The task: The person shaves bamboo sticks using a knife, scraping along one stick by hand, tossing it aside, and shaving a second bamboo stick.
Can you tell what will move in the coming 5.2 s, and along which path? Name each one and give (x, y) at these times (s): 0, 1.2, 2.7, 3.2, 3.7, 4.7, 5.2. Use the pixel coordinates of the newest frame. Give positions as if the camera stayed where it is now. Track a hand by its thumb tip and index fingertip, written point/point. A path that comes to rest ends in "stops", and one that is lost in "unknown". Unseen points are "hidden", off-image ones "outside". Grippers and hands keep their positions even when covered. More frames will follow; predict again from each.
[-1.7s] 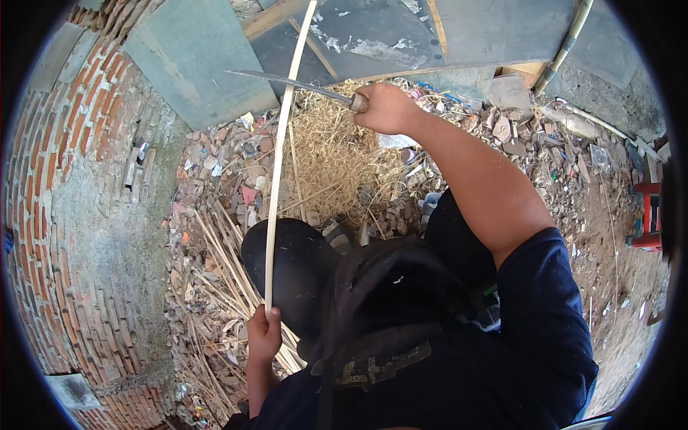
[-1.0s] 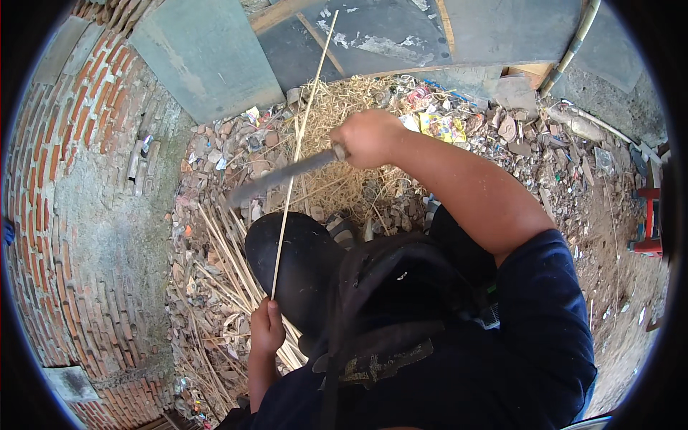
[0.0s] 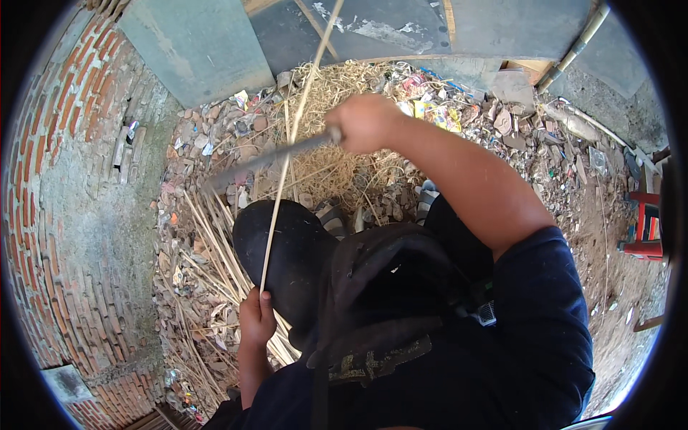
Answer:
long knife with wooden handle: (277, 155) (287, 131) (299, 87) (287, 112) (288, 124) (313, 76) (281, 144)
right hand: (347, 138)/(343, 134) (353, 131)/(346, 132) (360, 112)/(354, 111) (354, 130)/(347, 128) (356, 129)/(348, 128) (364, 104)/(361, 102) (351, 134)/(343, 129)

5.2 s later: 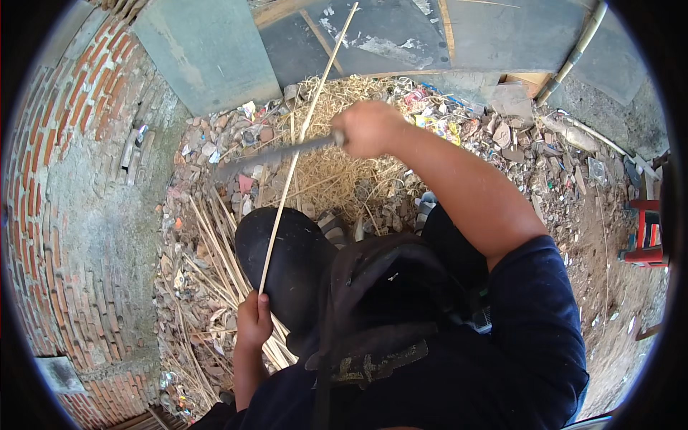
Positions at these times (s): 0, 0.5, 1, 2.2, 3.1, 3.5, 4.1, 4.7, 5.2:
long knife with wooden handle: (285, 153) (282, 143) (332, 91) (277, 174) (274, 149) (291, 131) (319, 87) (363, 43) (387, 19)
thin bamboo stick: (299, 145) (300, 150) (310, 153) (296, 151) (301, 144) (308, 147) (310, 146) (313, 141) (270, 126)
left hand: (264, 293)/(264, 307) (265, 292)/(265, 306) (265, 292)/(264, 304) (268, 293)/(263, 305) (264, 288)/(262, 300) (263, 285)/(260, 297) (265, 284)/(260, 296) (262, 285)/(259, 297) (246, 281)/(246, 292)
right hand: (350, 144)/(343, 140) (348, 152)/(342, 149) (366, 114)/(367, 113) (346, 159)/(339, 157) (342, 144)/(337, 144) (354, 133)/(350, 132) (372, 107)/(372, 105) (396, 87)/(398, 81) (397, 74)/(406, 72)

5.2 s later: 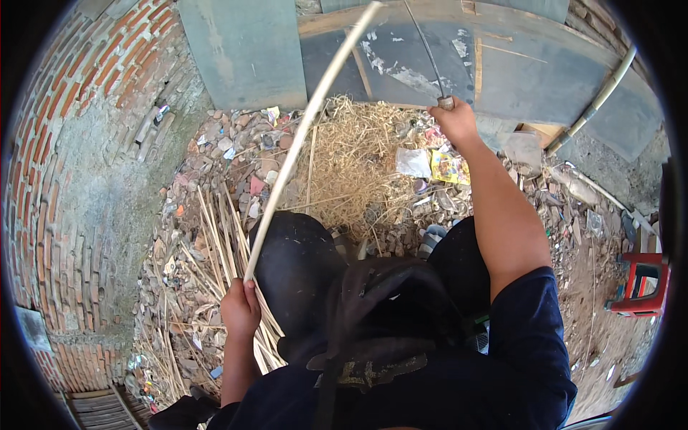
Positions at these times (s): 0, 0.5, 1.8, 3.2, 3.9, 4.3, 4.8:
long knife with wooden handle: (430, 56) (402, 39) (296, 96) (295, 153) (303, 147) (314, 146) (329, 147)
thin bamboo stick: (301, 134) (307, 76) (462, 104) (552, 169) (559, 384) (601, 377) hidden
left hand: (249, 281)/(246, 291) (241, 216)/(236, 220) (336, 151)/(337, 143) (298, 170)/(277, 150) (300, 164)/(290, 147) (309, 164)/(297, 141) (313, 168)/(302, 144)
right hand: (429, 110)/(436, 109) (394, 107)/(402, 105) (323, 161)/(327, 144) (507, 163)/(508, 160) (554, 363)/(556, 367) (593, 363)/(596, 369) (594, 359)/(593, 361)

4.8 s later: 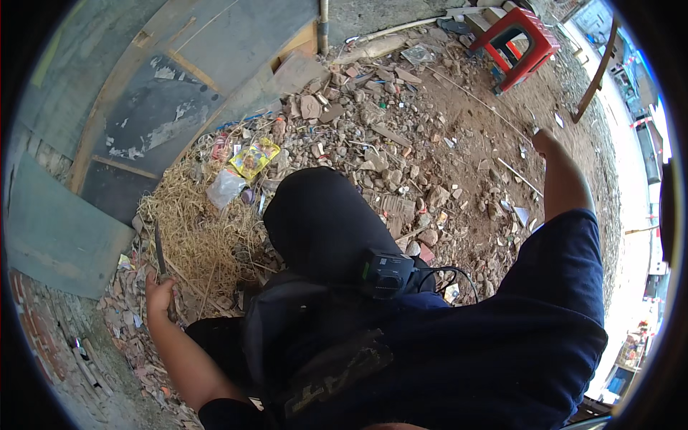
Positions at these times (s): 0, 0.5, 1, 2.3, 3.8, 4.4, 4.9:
long knife with wooden handle: (161, 258) (133, 243) (92, 248) (100, 241) (161, 321) (135, 254) (139, 263)
thin bamboo stick: (484, 104) (444, 93) hidden (70, 308) (152, 291) (163, 284) (159, 288)
left hand: (168, 286)/(148, 277) (152, 266)/(127, 259) (140, 293)/(100, 295) (112, 329)/(72, 336) (242, 396)/(257, 402) stops
right hand: (524, 137)/(525, 139) (466, 118)/(464, 112) (242, 186)/(238, 173) (178, 243)/(170, 238) (188, 287)/(179, 263) (180, 229)/(179, 224) (181, 232)/(178, 226)

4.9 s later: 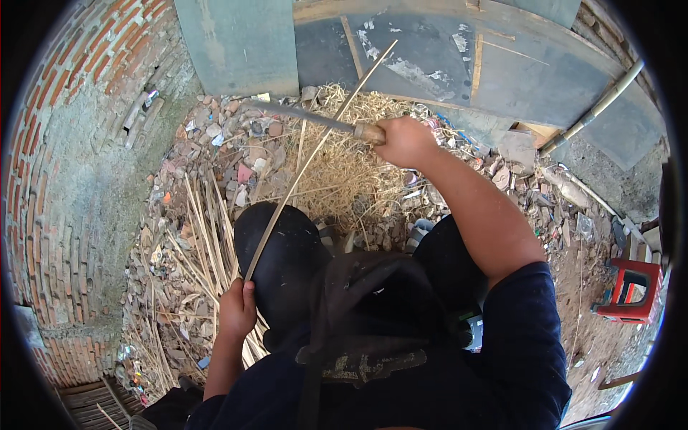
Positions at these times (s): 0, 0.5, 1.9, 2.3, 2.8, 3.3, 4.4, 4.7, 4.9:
long knife with wooden handle: (320, 120) (354, 95) (307, 135) (325, 120) (333, 120) (317, 123) (309, 158) (290, 183) (327, 125)
thin bamboo stick: (314, 153) (311, 150) (303, 149) (306, 152) (306, 153) (300, 147) (309, 157) (307, 160) (316, 165)
right hand: (381, 148)/(381, 141) (389, 132)/(398, 122) (368, 156)/(367, 151) (374, 146)/(378, 142) (381, 148)/(383, 144) (375, 146)/(377, 143) (374, 170)/(372, 166) (359, 177)/(354, 173) (379, 153)/(378, 150)

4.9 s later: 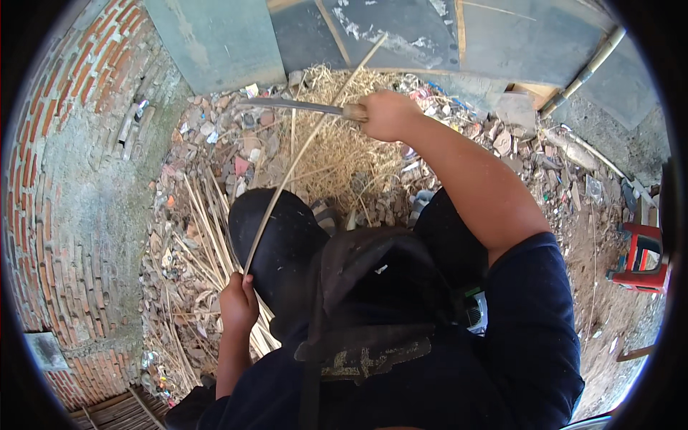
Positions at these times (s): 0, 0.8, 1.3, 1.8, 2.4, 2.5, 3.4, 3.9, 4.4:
long knife with wooden handle: (306, 106) (283, 161) (291, 141) (287, 144) (286, 146) (299, 108) (296, 124) (286, 152) (288, 120)
thin bamboo stick: (303, 148) (299, 148) (294, 150) (298, 142) (295, 147) (293, 140) (302, 144) (300, 143) (301, 133)
right hand: (363, 127)/(363, 125) (353, 144)/(351, 139) (366, 138)/(359, 133) (361, 146)/(356, 140) (353, 136)/(351, 134) (363, 126)/(361, 122) (364, 131)/(361, 127) (359, 137)/(357, 132) (369, 124)/(365, 119)

